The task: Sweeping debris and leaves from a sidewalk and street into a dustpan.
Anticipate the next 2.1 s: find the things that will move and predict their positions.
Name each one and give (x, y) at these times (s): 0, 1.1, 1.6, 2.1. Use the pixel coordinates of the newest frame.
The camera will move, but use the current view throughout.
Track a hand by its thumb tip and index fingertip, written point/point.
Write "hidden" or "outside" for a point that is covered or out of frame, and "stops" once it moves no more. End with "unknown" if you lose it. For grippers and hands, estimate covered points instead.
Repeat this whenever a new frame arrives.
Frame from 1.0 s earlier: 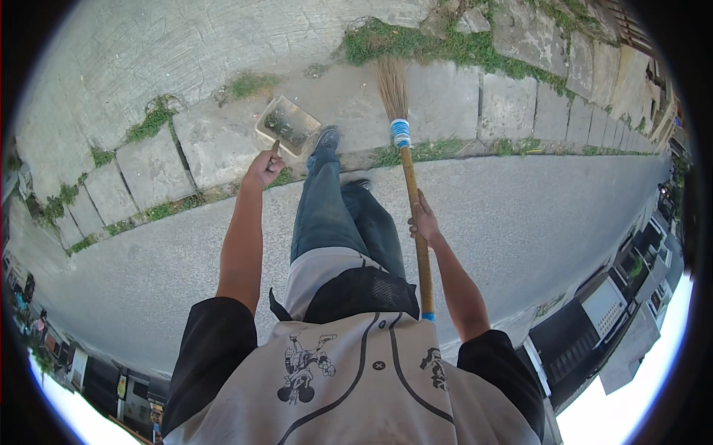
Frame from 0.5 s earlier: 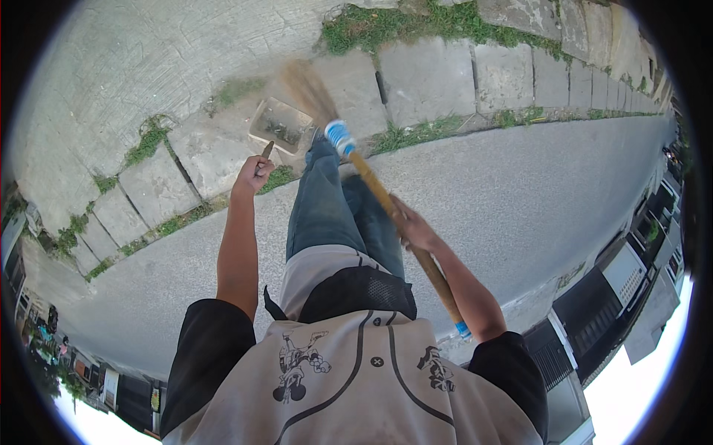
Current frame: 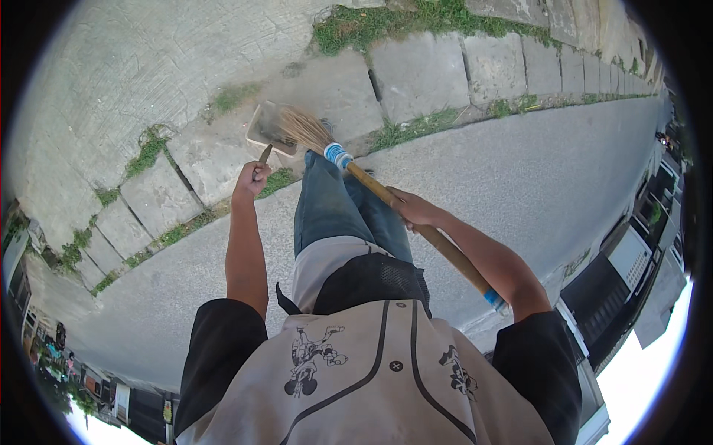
stick broom with wooden handle and blue bands: (377, 187) (409, 174) (353, 178) (298, 245)
beige long-handled dustpan: (274, 129) (257, 138) (218, 161) (206, 174)
left hand: (261, 163)/(262, 164) (220, 202)/(220, 204) (188, 203)/(188, 205) (190, 190)/(185, 191)
right hand: (391, 199)/(387, 186) (413, 187)/(413, 169) (353, 189)/(357, 174) (302, 260)/(308, 243)

